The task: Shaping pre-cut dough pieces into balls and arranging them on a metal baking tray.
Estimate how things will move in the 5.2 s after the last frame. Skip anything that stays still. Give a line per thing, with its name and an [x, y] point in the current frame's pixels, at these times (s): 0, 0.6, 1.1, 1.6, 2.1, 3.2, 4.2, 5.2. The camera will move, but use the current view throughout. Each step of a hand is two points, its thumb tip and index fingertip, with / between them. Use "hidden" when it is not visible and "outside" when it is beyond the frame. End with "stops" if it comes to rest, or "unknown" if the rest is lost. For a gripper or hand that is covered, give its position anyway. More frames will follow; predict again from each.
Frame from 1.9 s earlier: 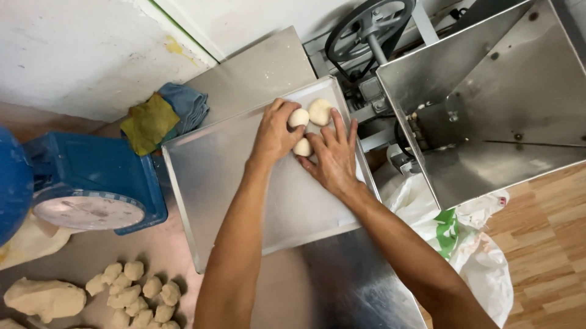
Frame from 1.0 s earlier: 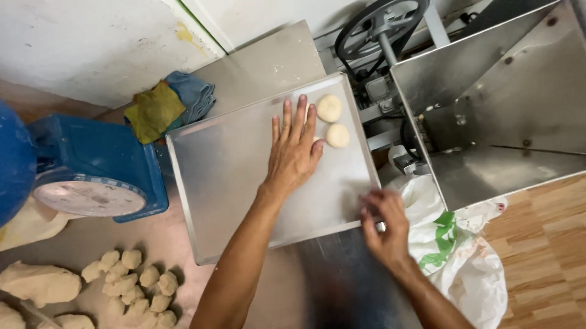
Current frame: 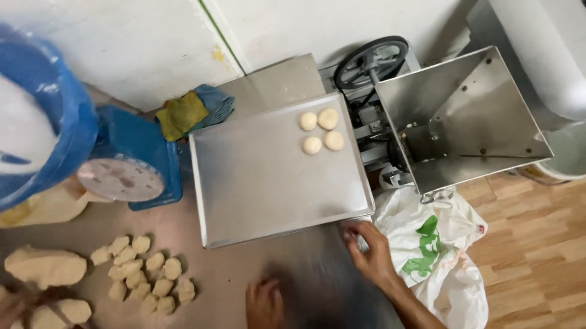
left hand: [274, 288]/[275, 276] [283, 320]/[273, 299] [282, 316]/[274, 300] [287, 308]/[281, 297] [283, 312]/[278, 298] [255, 314]/[244, 304] [279, 318]/[267, 311] outside
right hand: [348, 231]/[343, 223] [305, 126]/[304, 117] [327, 107]/[316, 90] [324, 125]/[326, 110] [330, 110]/[329, 103] [257, 266]/[244, 257] [319, 293]/[326, 282] [338, 317]/[344, 326]

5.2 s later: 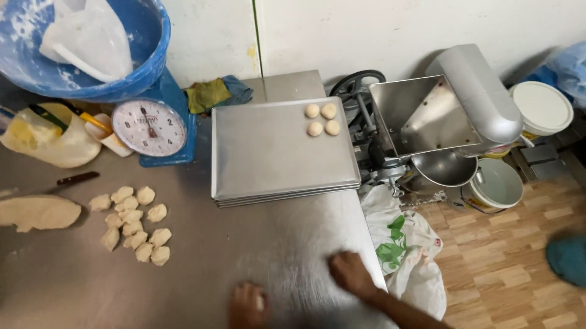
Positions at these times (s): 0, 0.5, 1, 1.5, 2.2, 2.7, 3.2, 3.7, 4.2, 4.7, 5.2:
dough ball: hidden hidden hidden hidden [273, 286] [273, 286] [273, 286] [273, 286] [273, 286] [243, 292] hidden
left hand: [269, 293]/[266, 291] [285, 295]/[284, 279] [289, 284]/[288, 273] [290, 277]/[286, 272] [260, 251]/[254, 250] [263, 252]/[257, 249] [262, 251]/[259, 249] [265, 249]/[258, 246] [271, 264]/[267, 255] [257, 290]/[245, 283] [265, 300]/[262, 287]
right hand: [327, 261]/[331, 270] [324, 283]/[316, 271] [307, 266]/[305, 265] [316, 258]/[311, 252] [305, 96]/[317, 81] [302, 101]/[311, 86] [299, 88]/[307, 75] [342, 51]/[336, 48] [317, 268]/[321, 246] [324, 279]/[330, 273] [318, 294]/[315, 292]

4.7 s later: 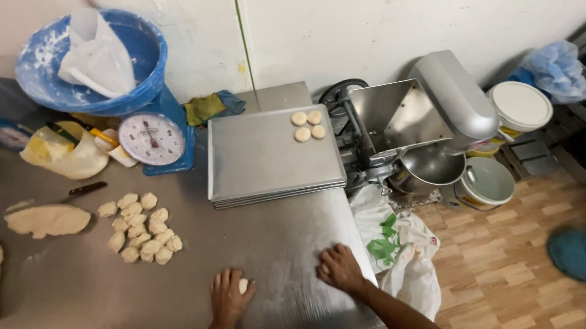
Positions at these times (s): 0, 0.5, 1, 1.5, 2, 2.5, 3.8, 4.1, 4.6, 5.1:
dough ball: [243, 286] hidden hidden hidden [263, 288] [269, 186] [284, 121] stops
dough ball: hidden hidden hidden hidden [322, 267] [307, 203] [287, 147] [289, 142] [290, 140] [287, 137]
left hand: [255, 282]/[244, 277] [263, 292]/[260, 280] [272, 288]/[269, 282] [275, 256]/[262, 240] [262, 277]/[256, 261] [267, 189]/[263, 183] [267, 119]/[267, 115] [282, 138]/[282, 128] [287, 152]/[285, 133] [162, 248]/[157, 242]
right hand: [316, 267]/[320, 261] [311, 281]/[307, 280] [308, 270]/[307, 270] [288, 234]/[292, 219] [320, 247]/[313, 243] [301, 199]/[303, 187] [283, 138]/[281, 133] [301, 120]/[300, 114] [313, 187]/[310, 185] [230, 217]/[221, 211]

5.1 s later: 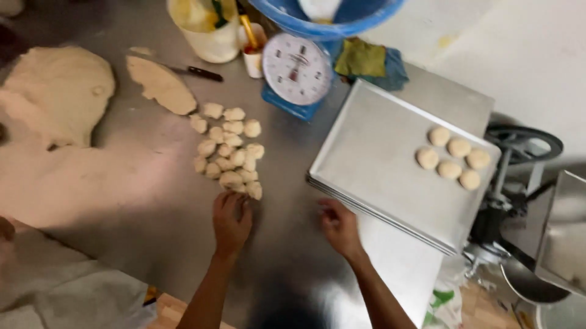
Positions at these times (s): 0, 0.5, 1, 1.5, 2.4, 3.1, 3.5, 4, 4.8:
dough ball: [470, 179] [470, 179] [470, 179] [470, 179] hidden [510, 164] [519, 170] [527, 172] [530, 247]
dough ball: [449, 170] [449, 170] [449, 170] [449, 170] [455, 158] [471, 160] [474, 164] [490, 164] [501, 220]
dough ball: [427, 158] [427, 158] [427, 158] [427, 158] [450, 146] [481, 142] [496, 145] [512, 199] [512, 199]
dough ball: hidden hidden [341, 273] [338, 285] [338, 285] [338, 285] [338, 285] [338, 285] hidden
left hand: [248, 201]/[246, 191] [246, 158]/[240, 147] [308, 274]/[299, 263] [431, 169]/[424, 155] [437, 154]/[437, 142] [432, 183]/[443, 158] [431, 179]/[443, 157] [447, 194]/[467, 168] [294, 283]/[293, 256]
right hand: [325, 214]/[320, 201] [261, 158]/[261, 149] [346, 295]/[350, 277] [453, 189]/[462, 181] [455, 161]/[462, 163] [465, 179]/[465, 160] [456, 188]/[459, 164] [471, 199]/[478, 175] [315, 306]/[318, 284]

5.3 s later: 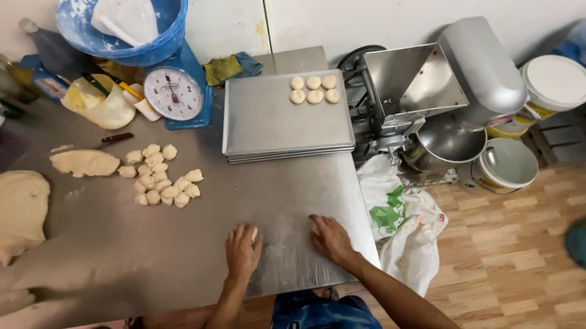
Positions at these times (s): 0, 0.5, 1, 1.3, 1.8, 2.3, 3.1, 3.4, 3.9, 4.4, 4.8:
stack of metal baking trays: [287, 114] [288, 116] [302, 134] [304, 135] [292, 132] [297, 110] [301, 109] [298, 109] stops
dough ball: [254, 235] hidden hidden hidden hidden hidden hidden hidden hidden hidden [245, 227]
left hand: [261, 237]/[257, 224] [244, 141]/[220, 141] [252, 150]/[226, 143] [248, 106]/[233, 95] [251, 159]/[242, 143] [261, 142]/[250, 123] [258, 126]/[253, 107] [254, 125]/[247, 107] [274, 158]/[254, 140] [277, 171]/[253, 142] [236, 176]/[236, 174]
right hand: [309, 236]/[310, 222] [348, 124]/[351, 129] [360, 172]/[370, 168] [367, 181]/[378, 177] [341, 147]/[346, 142] [346, 124]/[345, 124] [346, 121]/[348, 116] [342, 120]/[345, 114] [281, 53]/[288, 49] [260, 54]/[269, 55] [315, 149]/[315, 147]

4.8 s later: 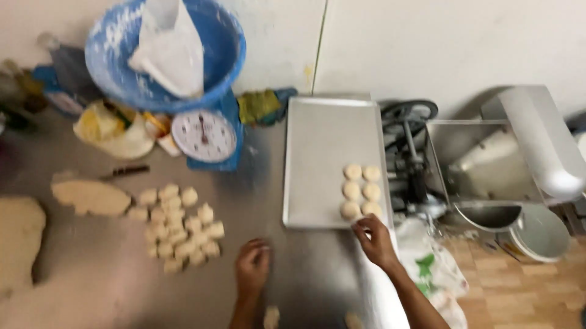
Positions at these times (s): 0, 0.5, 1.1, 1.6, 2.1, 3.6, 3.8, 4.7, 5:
dough ball: [271, 317] hidden hidden [263, 323] hidden hidden [290, 312] [297, 307] [293, 264]
dough ball: [353, 321] outside hidden hidden hidden hidden hidden [378, 310] [349, 262]
left hand: [266, 247]/[265, 244] [291, 327]/[283, 305] [270, 297]/[261, 292] [272, 316]/[265, 310] [285, 327]/[286, 315] [312, 311]/[311, 309] [291, 300]/[288, 298] [297, 316]/[296, 296] [298, 272]/[290, 258]
right hand: [358, 226]/[359, 224] outside/[362, 314] [343, 295]/[353, 285] [375, 306]/[370, 306] [365, 324]/[357, 313] [353, 303]/[351, 304] [372, 281]/[372, 282] [376, 321]/[373, 300] [347, 272]/[348, 254]

